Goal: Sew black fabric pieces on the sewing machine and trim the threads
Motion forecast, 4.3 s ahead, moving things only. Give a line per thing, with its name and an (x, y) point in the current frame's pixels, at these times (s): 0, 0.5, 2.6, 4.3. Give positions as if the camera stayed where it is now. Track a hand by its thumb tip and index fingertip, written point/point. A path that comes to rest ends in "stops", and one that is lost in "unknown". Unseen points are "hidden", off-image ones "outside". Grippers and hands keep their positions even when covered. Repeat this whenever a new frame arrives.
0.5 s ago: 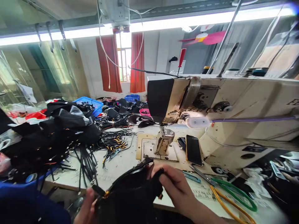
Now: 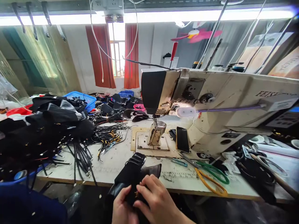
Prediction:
right hand: (137, 198)/(136, 189) (146, 193)/(141, 193) unknown

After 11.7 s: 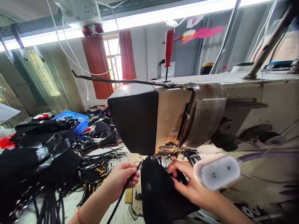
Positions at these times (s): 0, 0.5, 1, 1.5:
black braided cord: (125, 186) (128, 181) (131, 175) (127, 178)
right hand: (171, 176)/(169, 175) (171, 177)/(167, 173) (176, 179)/(167, 179) (177, 179)/(167, 179)

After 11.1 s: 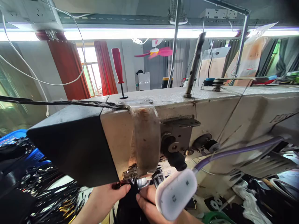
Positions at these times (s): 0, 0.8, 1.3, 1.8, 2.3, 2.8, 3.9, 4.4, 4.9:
black fabric piece: (131, 207) (129, 204) (129, 203) (130, 215) outside hidden outside outside (132, 212)
thin black cord with orange tip: (114, 208) (116, 204) (114, 204) (103, 181) (103, 181) (103, 181) (103, 181) (103, 181) hidden
black braided cord: hidden hidden hidden hidden outside outside outside (82, 220) (105, 203)
left hand: (128, 184)/(129, 186) (127, 183)/(124, 190) (128, 178)/(125, 186) (105, 221)/outside unknown
right hand: (148, 202)/(136, 197) (143, 203)/(133, 200) (143, 197)/(135, 190) (144, 196)/(136, 194) (138, 197)/(135, 199) unknown

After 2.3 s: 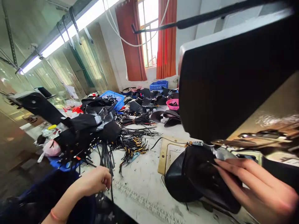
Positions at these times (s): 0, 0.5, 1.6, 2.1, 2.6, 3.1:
black fabric piece: (199, 177) hidden (204, 181) (202, 180) (208, 174) (208, 175)
black braided cord: (111, 180) (131, 163) (162, 160) (163, 153) (179, 153) (183, 155)
left hand: (103, 190)/(109, 192) (138, 166)/(138, 167) (180, 157)/(173, 160) (184, 150)/(177, 153) (204, 151)/(201, 150) (204, 151)/(201, 150)

